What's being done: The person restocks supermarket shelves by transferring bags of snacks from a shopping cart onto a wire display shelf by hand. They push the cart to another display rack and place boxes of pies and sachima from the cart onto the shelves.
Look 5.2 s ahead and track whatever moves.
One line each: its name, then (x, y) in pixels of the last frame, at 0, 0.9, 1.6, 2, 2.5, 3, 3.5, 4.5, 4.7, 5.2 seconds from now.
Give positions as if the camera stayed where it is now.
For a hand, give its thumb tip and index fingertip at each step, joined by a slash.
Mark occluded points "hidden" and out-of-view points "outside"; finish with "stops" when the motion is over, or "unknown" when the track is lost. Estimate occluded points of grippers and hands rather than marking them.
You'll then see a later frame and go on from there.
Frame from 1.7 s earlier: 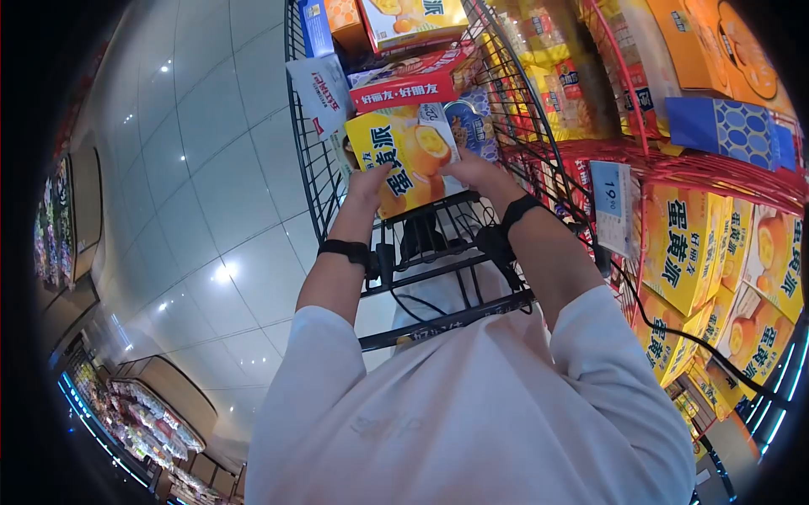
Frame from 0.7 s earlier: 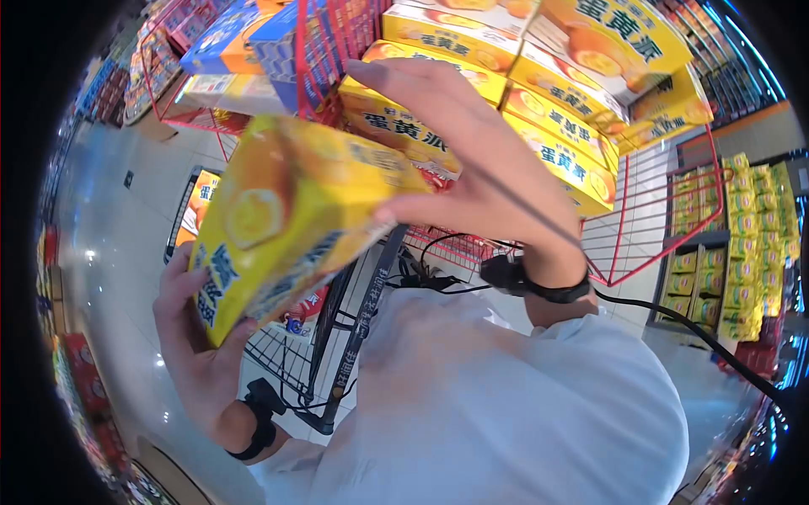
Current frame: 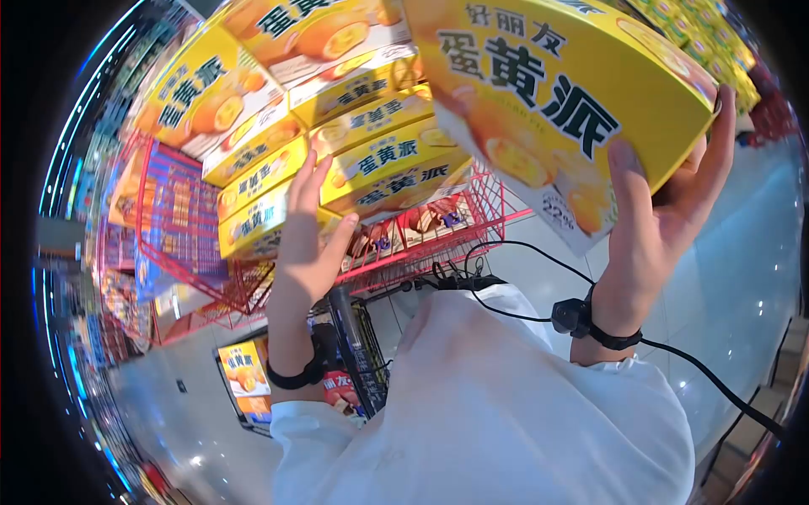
yellow custard pie box: (556, 107) (501, 86) (499, 112) (498, 100) (487, 111) (494, 97) stops
red and cream chocolate pie box: (279, 358) (279, 358) (279, 358) (279, 358) (279, 358) (281, 359) (286, 367) (272, 373) stops
left hand: (348, 216)/(330, 159) (367, 191)/(350, 139) (359, 192)/(347, 146) (363, 192)/(349, 148) (272, 244)/(259, 211) (276, 384)/(278, 380) (285, 385)/(296, 385) (245, 376)/(251, 377) (266, 366)/(269, 375) (259, 375)/(267, 383)
right hand: (618, 151)/(709, 89) (495, 19)/outside (461, 76)/(462, 33) (467, 95)/(453, 34) (422, 67)/(433, 49) (274, 351)/(267, 343) (301, 362)/(294, 351) (283, 377)/(275, 370) (256, 349)/(254, 343) (275, 346)/(277, 337)

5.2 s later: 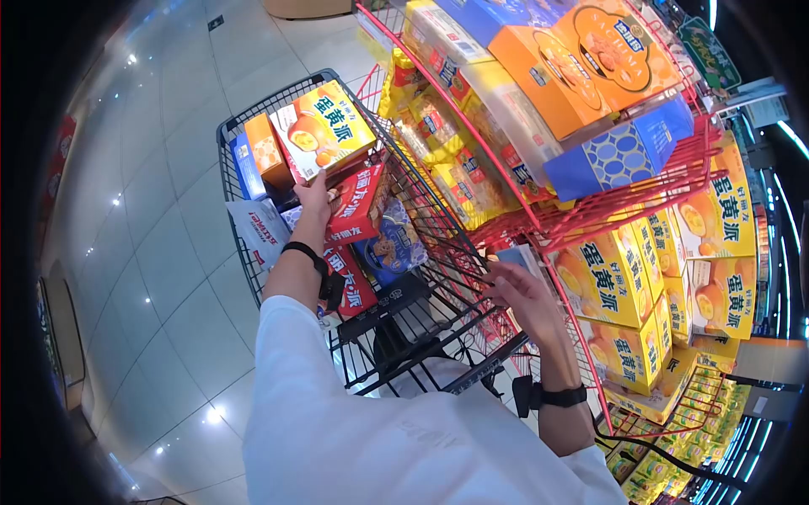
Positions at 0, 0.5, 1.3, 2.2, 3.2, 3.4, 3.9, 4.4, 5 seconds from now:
yellow custard pie box: (321, 130) (323, 128) (341, 170) (688, 345) (695, 311) (722, 274) (667, 285) (664, 270) (666, 263)
left hand: (325, 170)/(308, 178) (310, 163)/(312, 172) (271, 242)/(289, 229) (662, 368)/(685, 327) (683, 319)/(699, 277) (713, 281)/(726, 245) (639, 286)/(653, 248) (631, 255)/(649, 231) (634, 255)/(649, 231)
right hand: (498, 281)/(491, 268) (480, 291)/(472, 276) (487, 310)/(482, 269) (671, 422)/(698, 405) (709, 389)/(738, 384) (725, 344)/(754, 335) (655, 358)/(671, 341) (653, 339)/(672, 331) (654, 328)/(675, 316)

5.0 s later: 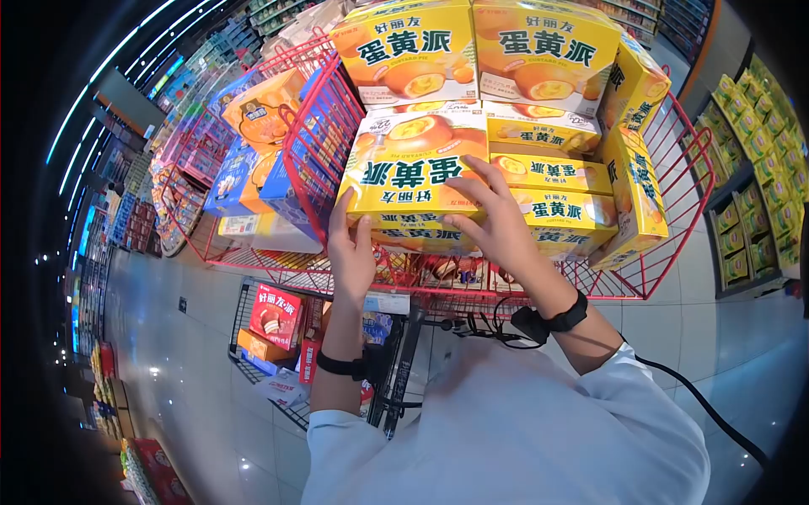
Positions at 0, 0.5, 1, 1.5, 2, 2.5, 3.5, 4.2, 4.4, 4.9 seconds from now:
yellow custard pie box: (417, 162) (412, 165) (409, 164) (414, 182) stops
red and cream chocolate pie box: (310, 353) (310, 353) (310, 353) (301, 345) (308, 342) (307, 343) (317, 422) (497, 468) (513, 463) (484, 418)
left hand: (365, 217)/(354, 190) (375, 235)/(353, 199) (367, 256)/(353, 225) (277, 362)/(270, 362) (305, 369)/(302, 374) (300, 363)/(300, 371) (303, 469)/(282, 463) outside/(427, 482) (483, 501)/(470, 470) (489, 448)/(465, 426)
right hand: (451, 221)/(453, 185) (447, 220)/(451, 184) (444, 222)/(447, 183) (421, 237)/(405, 207) (308, 304)/(291, 298) (344, 360)/(326, 345) (416, 430)/(390, 399) (544, 455)/(542, 405) (552, 448)/(545, 414) (510, 413)/(503, 408)

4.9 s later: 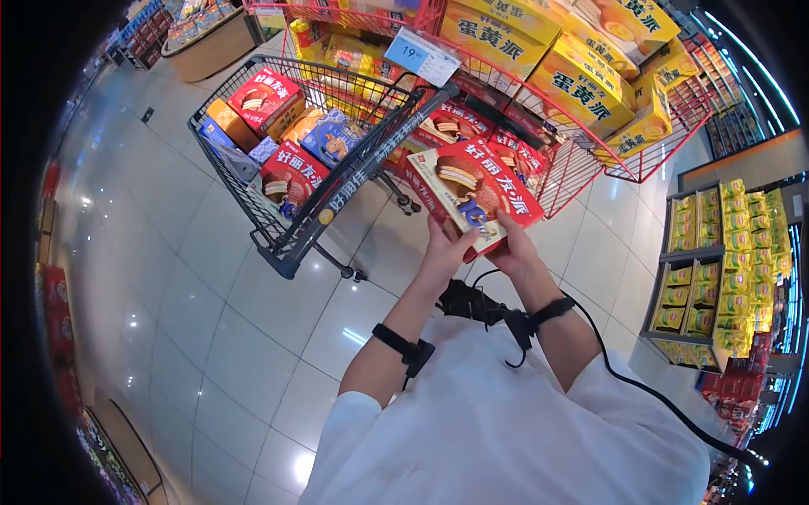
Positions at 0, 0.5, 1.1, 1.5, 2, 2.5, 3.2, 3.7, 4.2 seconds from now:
black wire shopping cart: (303, 151) (303, 151) (303, 151) (303, 151) (303, 151) (274, 170) (257, 189) (260, 218) (273, 248)
red and cream chocolate pie box: (475, 196) (474, 142) (459, 126) (452, 114) (443, 99) stops
red chocolate pie box: (264, 98) (264, 98) (264, 98) (264, 98) (264, 98) (264, 98) (264, 98) (264, 98) (304, 150)
left hand: (472, 228)/(449, 202) (438, 203)/(438, 190) (459, 164)/(459, 155) (433, 134)/(431, 113) (377, 190)/(367, 170) (323, 218)/(313, 213) (309, 243)/(284, 238) (295, 280)/(291, 282) (290, 195)/(281, 200)
right hand: (498, 211)/(486, 213) (503, 142)/(502, 147) (482, 145)/(483, 147) (473, 123)/(470, 127) (440, 98)/(439, 91) (389, 189)/(399, 184) (424, 216)/(418, 216) (386, 209)/(373, 209) (320, 165)/(319, 160)

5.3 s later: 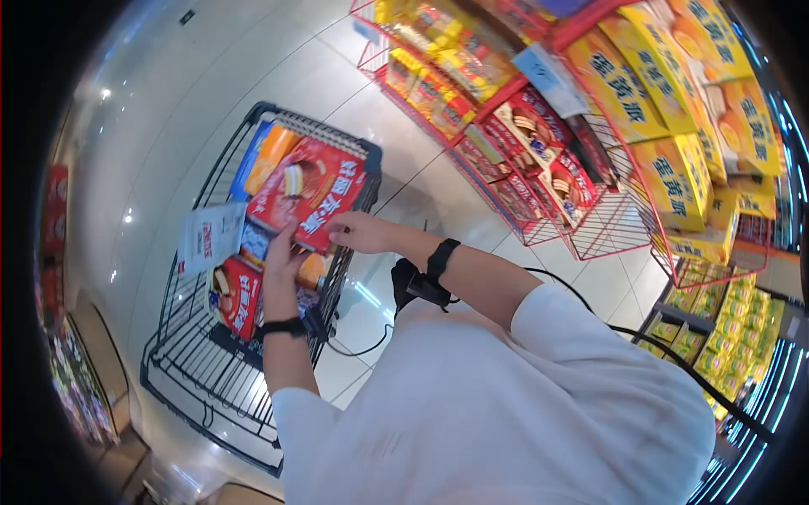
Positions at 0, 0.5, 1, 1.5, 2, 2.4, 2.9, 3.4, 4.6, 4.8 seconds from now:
red chocolate pie box: (307, 192) (316, 250) (581, 199) (598, 210) (580, 199) (562, 192) (579, 187) stops
red and cream chocolate pie box: (235, 297) (235, 297) (235, 297) (235, 297) (235, 297) (235, 297) (235, 297) (230, 310) (214, 340) (204, 375)
left hand: (292, 218)/(298, 217) (296, 292)/(274, 288) (491, 208)/(470, 196) (560, 227)/(553, 229) (576, 237)/(566, 235) (492, 200)/(485, 193) (370, 283)/(366, 271) (251, 300)/(249, 295) (216, 341)/(220, 354) (207, 382)/(201, 395)
right hand: (333, 247)/(328, 237) (413, 243)/(405, 240) (564, 205)/(556, 190) (618, 224)/(604, 217) (587, 223)/(599, 213) (569, 204)/(578, 194) (549, 195)/(569, 173) (512, 166)/(510, 157) (397, 200)/(392, 180) (404, 205)/(396, 181)

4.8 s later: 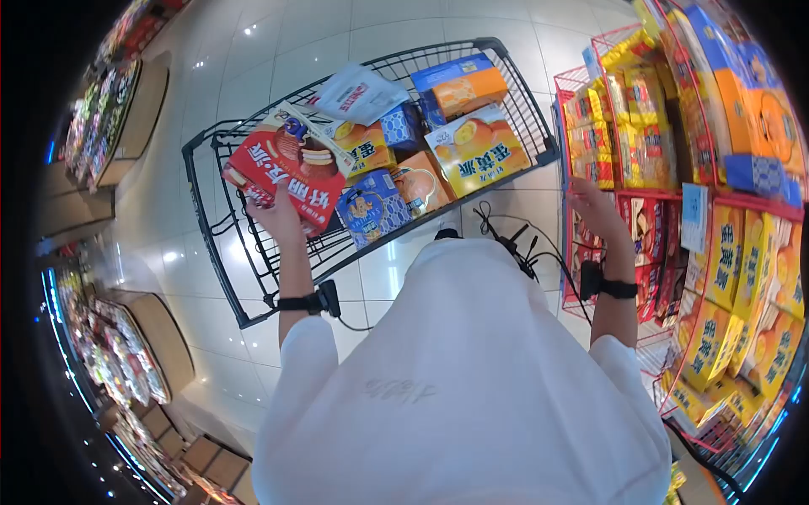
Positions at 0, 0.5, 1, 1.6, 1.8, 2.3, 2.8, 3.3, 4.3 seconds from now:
red and cream chocolate pie box: (288, 170) (527, 205) (621, 301) (629, 289) (639, 272) (644, 244) (643, 232) (655, 231) (655, 231)
left hand: (281, 180)/(255, 188) (485, 179)/(468, 126) (626, 280)/(637, 258) (589, 277)/(593, 259) (575, 266)/(578, 259) (539, 237)/(541, 232) (569, 233)/(577, 226) (434, 147)/(430, 139) (412, 131)/(377, 132)
right hand: (569, 197)/(571, 179) (616, 248)/(627, 213) (618, 324)/(627, 303) (631, 321)/(623, 314) (640, 303)/(632, 295) (649, 263)/(641, 263) (640, 244)/(644, 242) (541, 187)/(546, 175) (484, 177)/(493, 166)

